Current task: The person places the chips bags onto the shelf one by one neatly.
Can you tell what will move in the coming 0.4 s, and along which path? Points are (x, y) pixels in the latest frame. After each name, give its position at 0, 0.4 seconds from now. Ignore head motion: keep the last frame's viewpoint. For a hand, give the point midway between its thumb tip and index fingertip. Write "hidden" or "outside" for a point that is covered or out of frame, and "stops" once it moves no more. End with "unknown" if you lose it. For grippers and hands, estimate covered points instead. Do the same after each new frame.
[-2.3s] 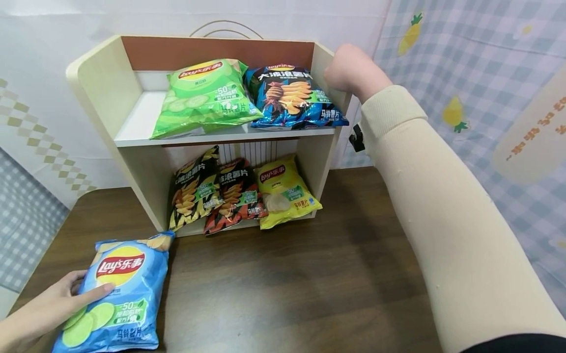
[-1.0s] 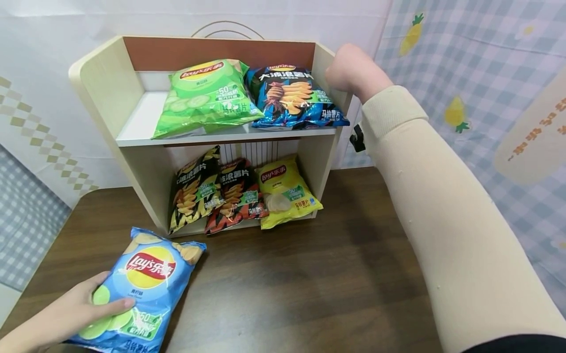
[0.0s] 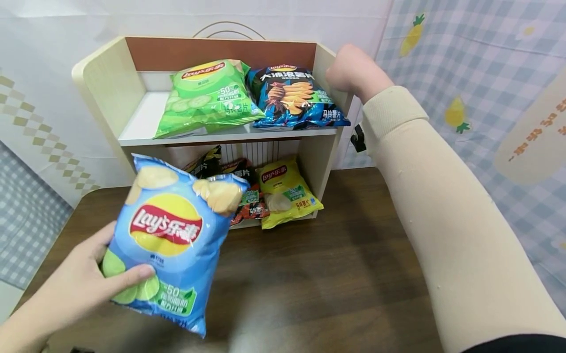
light blue Lay's chips bag: (168, 243) (160, 170)
left hand: (153, 245) (144, 190)

